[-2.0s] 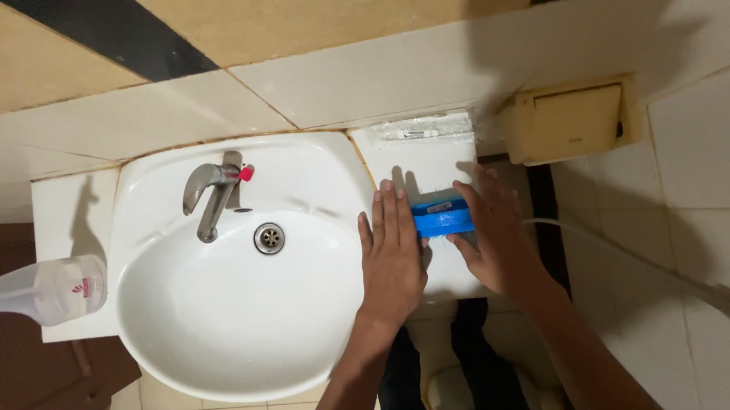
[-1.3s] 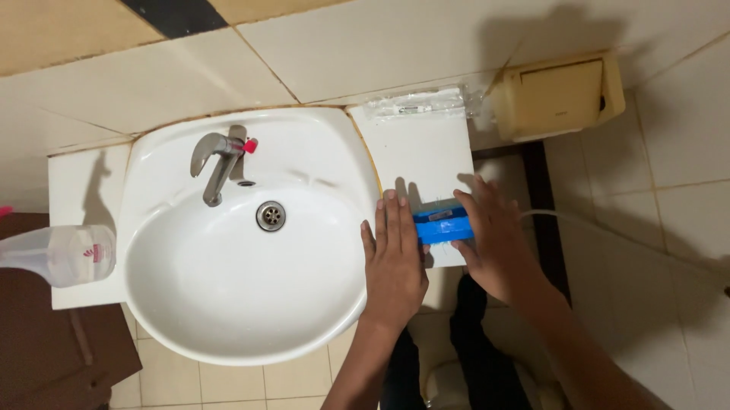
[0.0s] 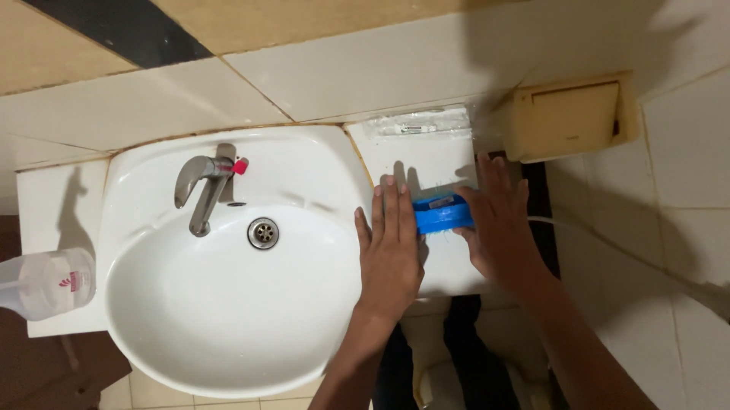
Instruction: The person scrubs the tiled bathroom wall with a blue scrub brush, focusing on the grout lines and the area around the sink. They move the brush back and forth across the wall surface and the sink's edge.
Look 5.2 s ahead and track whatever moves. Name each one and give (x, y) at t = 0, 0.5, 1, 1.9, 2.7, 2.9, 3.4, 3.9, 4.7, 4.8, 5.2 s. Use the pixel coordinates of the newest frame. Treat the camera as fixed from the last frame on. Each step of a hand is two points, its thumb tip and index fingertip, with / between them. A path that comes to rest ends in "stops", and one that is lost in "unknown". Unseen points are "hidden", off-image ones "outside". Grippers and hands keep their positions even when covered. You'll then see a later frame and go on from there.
blue scrub brush: (438, 214) (434, 197) (435, 220) (436, 277) (439, 267) (439, 259) (435, 223) (427, 188) (427, 212) (428, 220) (431, 254)
left hand: (418, 235)/(401, 187) (411, 218)/(395, 169) (413, 239)/(396, 193) (406, 297)/(396, 253) (418, 287)/(398, 241) (419, 279)/(399, 233) (418, 243)/(396, 194) (410, 208)/(388, 159) (413, 233)/(386, 186) (414, 242)/(387, 193) (415, 275)/(391, 228)
right hand: (457, 233)/(459, 188) (452, 220)/(455, 173) (447, 242)/(454, 197) (449, 294)/(455, 253) (454, 284)/(457, 241) (453, 277)/(458, 233) (449, 244)/(456, 198) (441, 210)/(448, 163) (440, 233)/(448, 186) (440, 241)/(449, 195) (445, 273)/(453, 230)

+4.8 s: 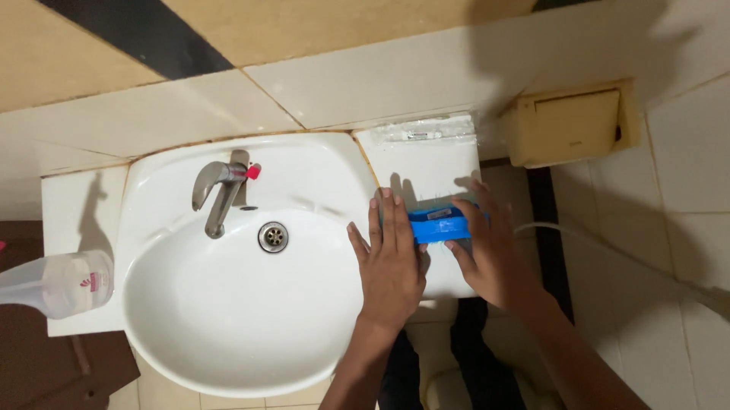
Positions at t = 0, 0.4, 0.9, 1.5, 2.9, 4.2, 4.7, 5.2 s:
blue scrub brush: (436, 224) (439, 258) (443, 286) (477, 288) (442, 294) (443, 211) (443, 185) (441, 202)
left hand: (422, 246)/(396, 199) (422, 279)/(399, 233) (423, 304)/(403, 261) (456, 306)/(437, 259) (421, 312)/(401, 271) (427, 232)/(407, 191) (419, 205)/(405, 163) (422, 221)/(401, 183)
right hand: (448, 245)/(456, 200) (452, 277)/(460, 235) (457, 301)/(463, 264) (495, 304)/(500, 266) (461, 308)/(460, 273) (465, 226)/(463, 182) (459, 206)/(456, 164) (446, 222)/(453, 176)

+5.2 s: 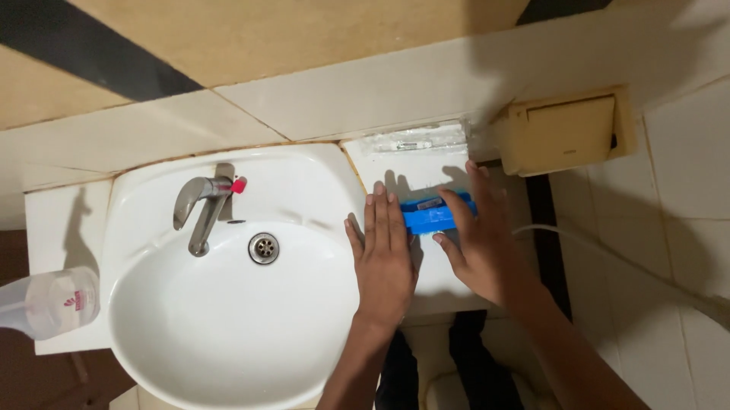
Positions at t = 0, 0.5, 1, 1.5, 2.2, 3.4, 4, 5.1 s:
blue scrub brush: (430, 215) (432, 249) (440, 281) (443, 293) (431, 247) (425, 176) (451, 172) (403, 193)
left hand: (411, 234)/(389, 196) (412, 268)/(392, 230) (414, 300)/(401, 263) (413, 312)/(403, 275) (411, 272)/(395, 232) (405, 199)/(384, 159) (429, 195)/(412, 152) (377, 224)/(372, 183)
right hand: (435, 235)/(442, 190) (439, 272)/(444, 226) (447, 307)/(453, 259) (447, 316)/(454, 270) (441, 268)/(444, 226) (433, 197)/(436, 146) (460, 194)/(480, 132) (414, 213)/(421, 169)

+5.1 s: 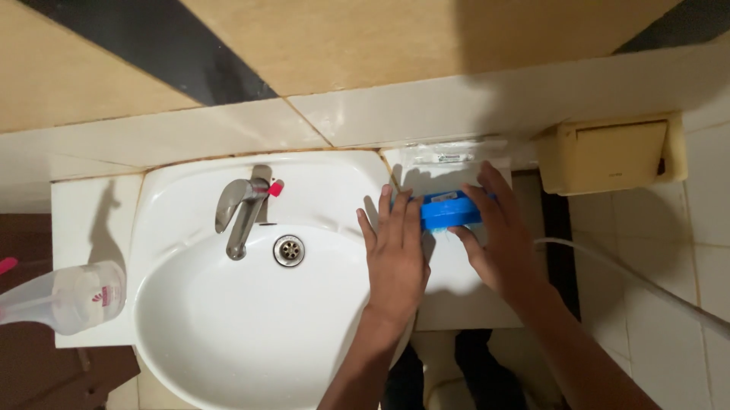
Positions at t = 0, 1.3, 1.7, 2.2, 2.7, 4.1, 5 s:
blue scrub brush: (446, 210) (391, 251) (396, 281) (397, 339) (376, 371) (311, 387) outside
left hand: (417, 239)/(417, 199) (375, 273)/(361, 229) (382, 303)/(368, 264) (374, 368)/(368, 317) (373, 384)/(353, 344) (307, 407)/(290, 368) outside
right hand: (453, 230)/(466, 187) (403, 270)/(396, 228) (404, 302)/(399, 265) (408, 366)/(395, 329) (389, 391)/(372, 357) (324, 409)/(302, 369) outside/(381, 371)

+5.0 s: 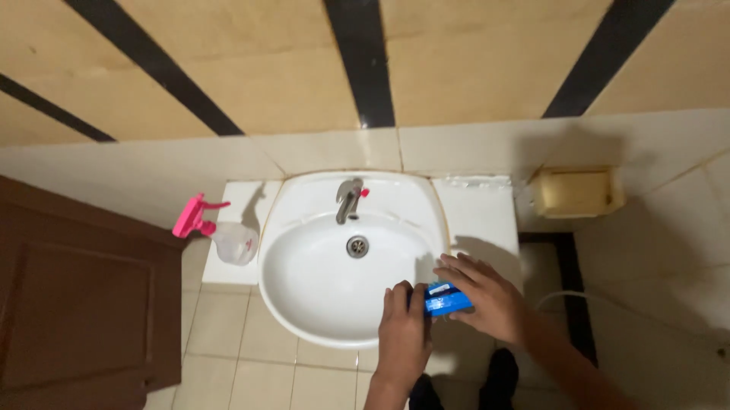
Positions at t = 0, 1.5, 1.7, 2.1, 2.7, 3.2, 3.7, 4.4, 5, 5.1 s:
blue scrub brush: (443, 298) (443, 238) (426, 242) (430, 253) (563, 254) outside outside outside outside outside
left hand: (428, 319)/(423, 284) (418, 269)/(417, 221) (402, 273)/(399, 227) (403, 278)/(390, 216) (523, 271)/(538, 219) (719, 281)/outside outside outside outside outside
right hand: (453, 319)/(434, 266) (466, 259)/(458, 205) (451, 264)/(452, 207) (449, 274)/(455, 233) (568, 287)/(608, 234) outside outside outside unknown

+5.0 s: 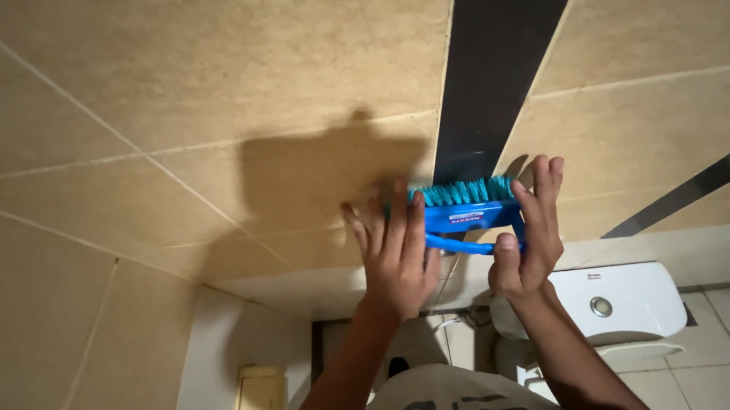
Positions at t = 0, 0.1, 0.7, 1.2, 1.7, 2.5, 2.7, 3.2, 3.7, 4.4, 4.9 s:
blue scrub brush: (459, 214) (455, 219) (438, 222) (393, 233) (402, 229) (477, 221) (489, 221) (478, 222) (427, 231) (424, 231) (464, 225)
left hand: (432, 239)/(415, 194) (455, 250)/(414, 188) (445, 255)/(411, 198) (402, 269)/(355, 199) (400, 253)/(386, 217) (480, 253)/(457, 202) (491, 257)/(460, 194) (484, 257)/(457, 202) (436, 265)/(406, 212) (431, 263)/(406, 213) (470, 258)/(447, 208)
right hand: (510, 229)/(517, 178) (513, 226)/(519, 178) (492, 226)/(480, 194) (425, 229)/(417, 196) (425, 231)/(415, 205) (505, 220)/(492, 205) (519, 220)/(505, 204) (505, 218)/(490, 206) (454, 230)/(438, 219) (448, 228)/(434, 212) (496, 224)/(481, 205)

